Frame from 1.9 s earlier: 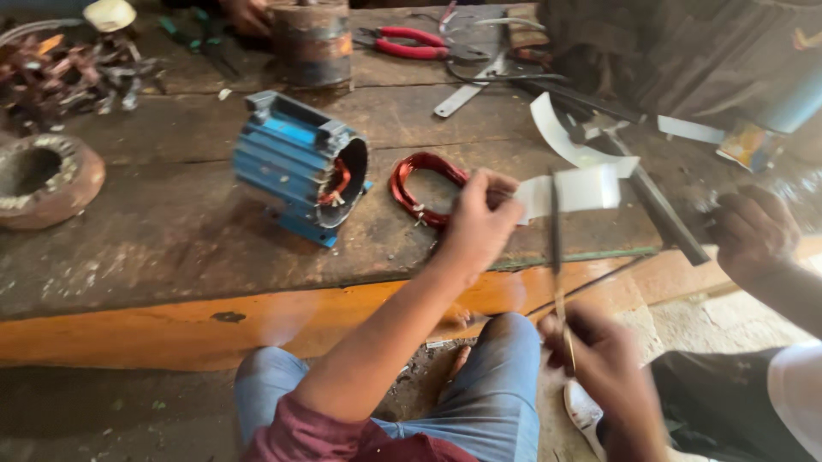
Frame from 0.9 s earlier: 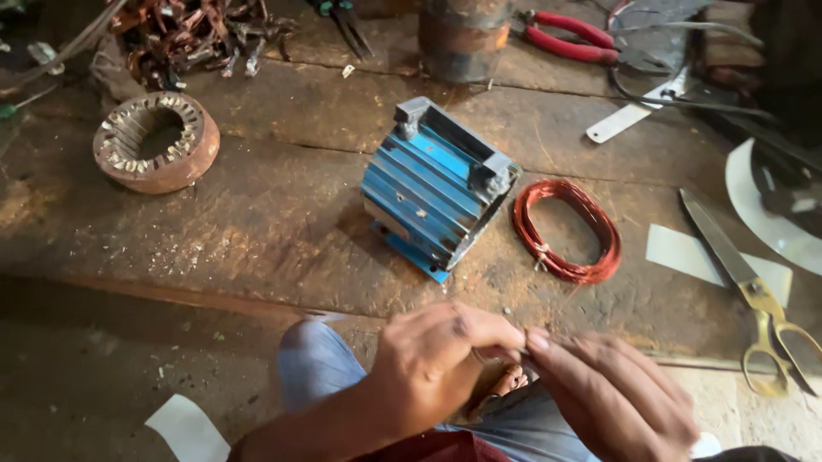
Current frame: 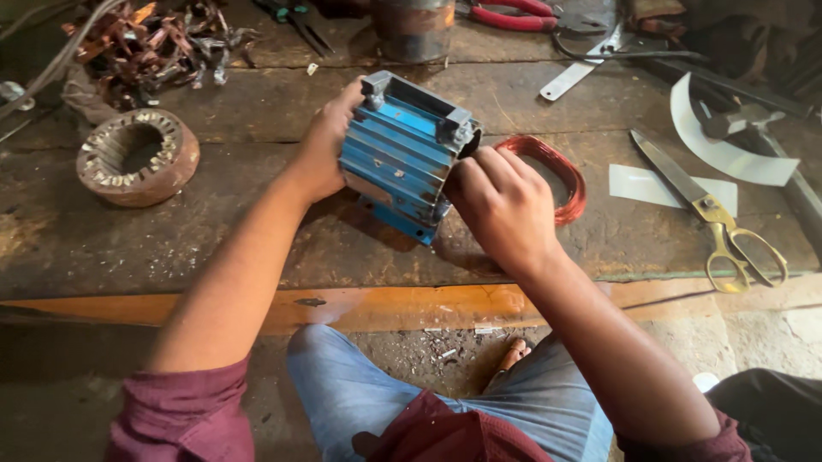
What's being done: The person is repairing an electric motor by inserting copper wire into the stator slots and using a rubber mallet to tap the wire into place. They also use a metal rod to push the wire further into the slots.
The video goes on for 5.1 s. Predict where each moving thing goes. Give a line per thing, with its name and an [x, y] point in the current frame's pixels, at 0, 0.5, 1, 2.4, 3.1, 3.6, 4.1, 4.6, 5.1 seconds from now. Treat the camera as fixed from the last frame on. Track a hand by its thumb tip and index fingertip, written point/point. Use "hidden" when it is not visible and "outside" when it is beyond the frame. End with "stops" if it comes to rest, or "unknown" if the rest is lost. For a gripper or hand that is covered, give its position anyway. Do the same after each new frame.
left hand: [390, 138]/[391, 91] [391, 144]/[392, 87] [388, 148]/[386, 96] [371, 113]/[385, 110] [381, 140]/[388, 130] [416, 252]/[420, 219] [419, 245]/[407, 211] [407, 266]/[370, 205] [446, 269]/[408, 212]
right hand: [449, 186]/[466, 185] [458, 170]/[468, 164] [452, 175]/[464, 171] [432, 179]/[439, 153] [438, 199]/[442, 189] [437, 214]/[436, 194] [429, 223]/[441, 191] [452, 238]/[439, 204] [440, 250]/[453, 174]

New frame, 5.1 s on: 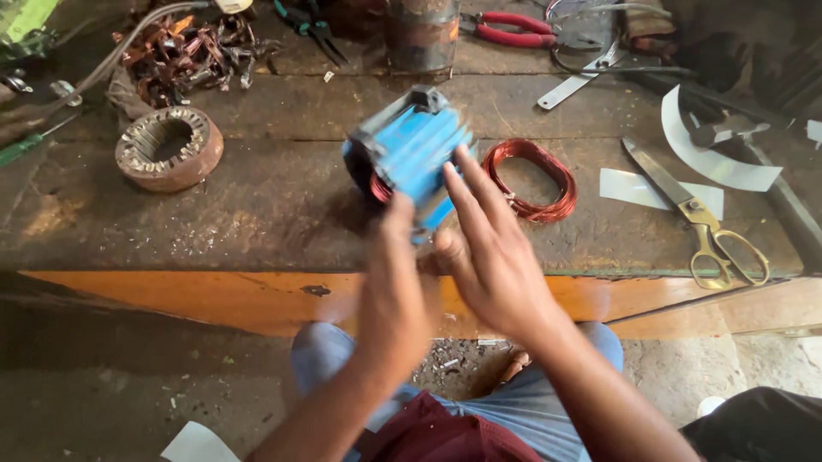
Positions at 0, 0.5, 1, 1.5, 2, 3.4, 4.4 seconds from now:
blue finned motor housing: [411, 157] [423, 160] [426, 158] [429, 158] [428, 158] [394, 179] [435, 190]
left hand: [443, 253]/[410, 198] [398, 230]/[406, 208] [408, 220]/[403, 179] [407, 247]/[410, 208] [412, 227]/[379, 113] [380, 93]/[373, 85] [397, 154]/[409, 106]
right hand: [438, 235]/[453, 165] [422, 245]/[433, 215] [413, 231]/[436, 210] [422, 233]/[433, 205] [448, 235]/[430, 213] [512, 289]/[512, 264] [447, 259]/[439, 226]

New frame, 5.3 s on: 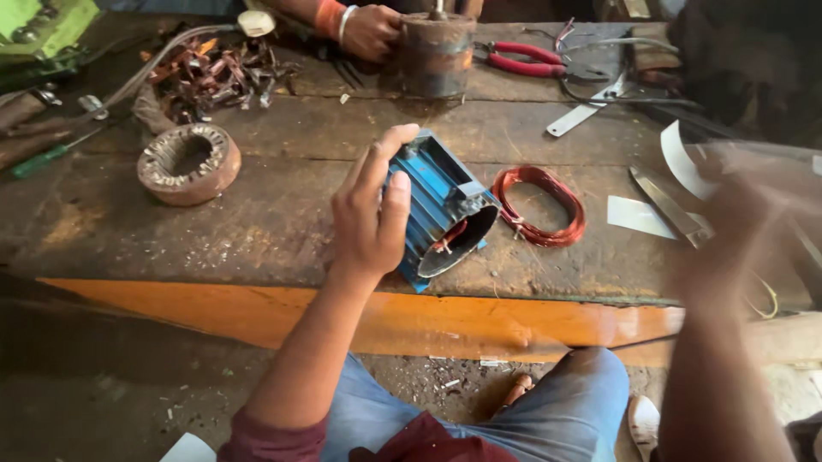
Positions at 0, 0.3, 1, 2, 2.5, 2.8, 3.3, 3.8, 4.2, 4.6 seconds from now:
left hand: [401, 169]/[411, 125] [366, 124]/[384, 109] [403, 197]/[414, 182] [406, 202]/[423, 182] [402, 209]/[421, 183] [405, 202]/[421, 194] [419, 183]/[423, 194] [407, 194]/[417, 185] [402, 202]/[414, 179] [408, 191]/[417, 186]
right hand: [556, 174]/[585, 189] [512, 212]/[532, 209] [456, 234]/[473, 209] [440, 282]/[440, 241] [448, 277]/[442, 245] [453, 271]/[444, 240] [439, 274]/[442, 241] [460, 263]/[465, 239] [483, 241]/[505, 207] [529, 210]/[532, 200]

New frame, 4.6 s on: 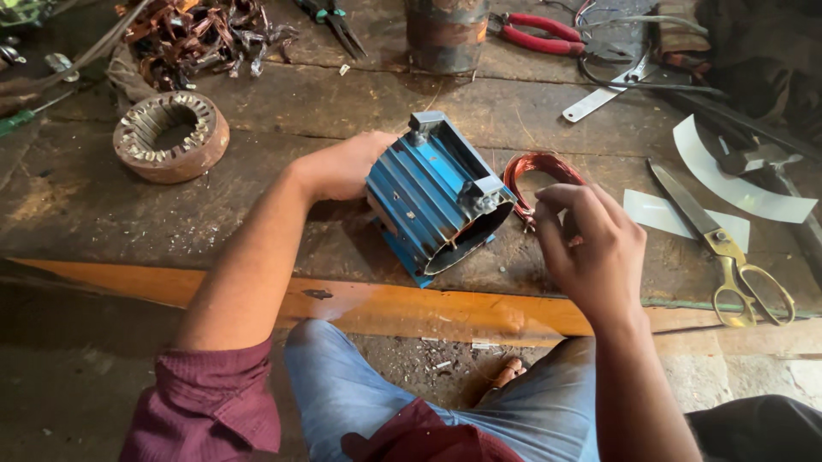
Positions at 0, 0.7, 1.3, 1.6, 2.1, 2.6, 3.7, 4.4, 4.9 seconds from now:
coil of copper wire: [548, 195] [548, 195] [548, 195] [548, 195] [548, 195] [548, 195] [561, 211] [578, 217] [574, 218]
left hand: [410, 180]/[418, 175] [408, 181]/[419, 170] [402, 187]/[415, 164] [400, 188]/[413, 165] [404, 181]/[412, 167] [466, 349]/[459, 339] [495, 293]/[485, 208] [350, 327]/[363, 312] [299, 302]/[309, 306]
right hand: [543, 210]/[548, 199] [525, 222]/[530, 212] [525, 221]/[529, 215] [526, 221]/[531, 214] [499, 298]/[508, 281] [562, 286]/[573, 260] [561, 251]/[581, 235] [570, 250]/[590, 249] [568, 253]/[589, 244]

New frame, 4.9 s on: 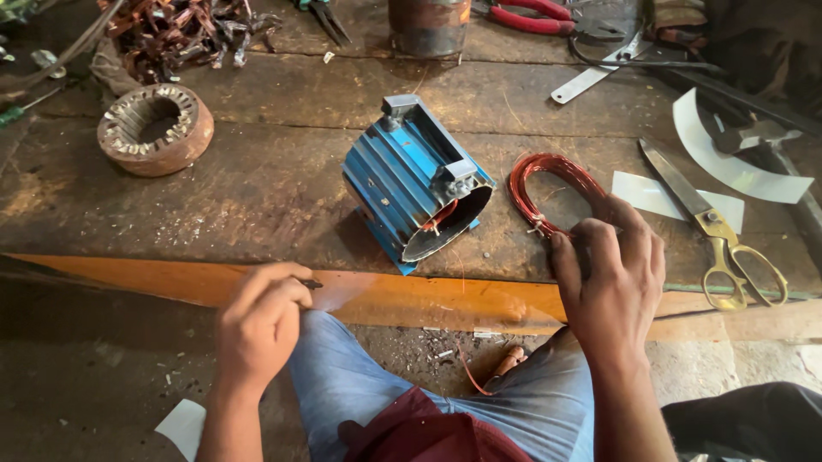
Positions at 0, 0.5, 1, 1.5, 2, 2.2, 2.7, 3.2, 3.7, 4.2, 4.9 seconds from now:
blue finned motor housing: [417, 182] [417, 182] [416, 187] [428, 185] [420, 184] [420, 184] [425, 185] [425, 185] [425, 185] [421, 177] [447, 170]
coil of copper wire: [560, 200] [562, 200] [561, 199] [563, 189] [552, 181] stops
red-tipped mallet with metal handle: hidden hidden hidden hidden hidden hidden hidden [368, 126] [235, 295] [533, 266] [527, 298]
left hand: [289, 292]/[299, 296] [268, 170]/[272, 172] [405, 157]/[414, 144] [405, 168]/[419, 147] [404, 139]/[414, 133] [403, 146]/[414, 137] [381, 79]/[373, 74] [374, 127]/[374, 109] [192, 275]/[337, 177] [389, 137]/[403, 108] [405, 160]/[417, 160]
right hand: [558, 238]/[579, 228] [559, 240]/[581, 228] [561, 239]/[583, 224] [561, 221]/[581, 216] [560, 217]/[571, 207] [564, 218]/[572, 206] [565, 219]/[574, 207] [568, 222]/[579, 209] [635, 290]/[812, 288] [542, 334]/[559, 283] [529, 307]/[518, 284]

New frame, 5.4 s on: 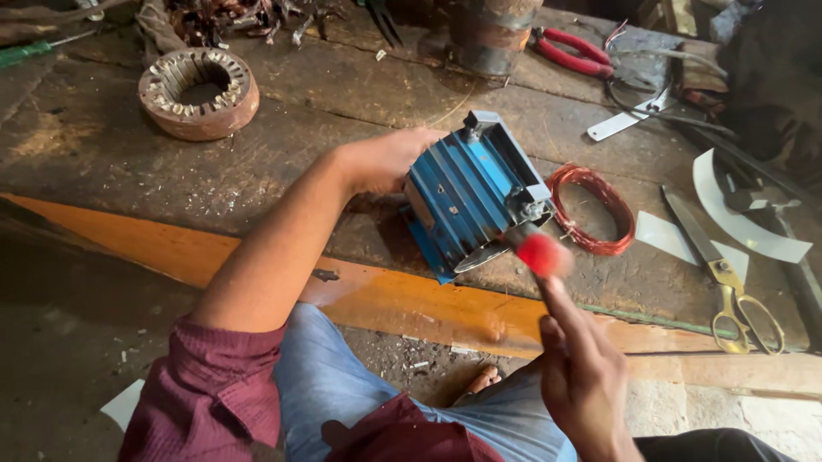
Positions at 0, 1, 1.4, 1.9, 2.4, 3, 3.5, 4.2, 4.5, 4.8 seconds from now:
blue finned motor housing: [477, 195] [464, 177] [452, 182] [500, 151] [500, 223] [484, 222] [476, 222] [480, 209] [460, 195] [419, 176]
red-tipped mallet with metal handle: [545, 276] [509, 253] [671, 317] [582, 317] [585, 318] [494, 302] [516, 309] [507, 295] [695, 334] [720, 301]
left hand: [454, 173]/[468, 167] [433, 207]/[459, 124] [445, 146]/[454, 119] [500, 143]/[446, 161] [532, 189]/[515, 174] [509, 188]/[485, 145] [491, 184]/[479, 145] [486, 193]/[463, 112] [457, 232]/[461, 147] [365, 86]/[398, 25]
right hand: [550, 323]/[552, 289] [524, 314]/[538, 266] [637, 373]/[684, 330] [576, 372]/[594, 321] [585, 391]/[593, 337] [504, 363]/[511, 309] [521, 347]/[524, 312] [510, 359]/[520, 307] [665, 388]/[710, 349] [694, 352]/[734, 316]

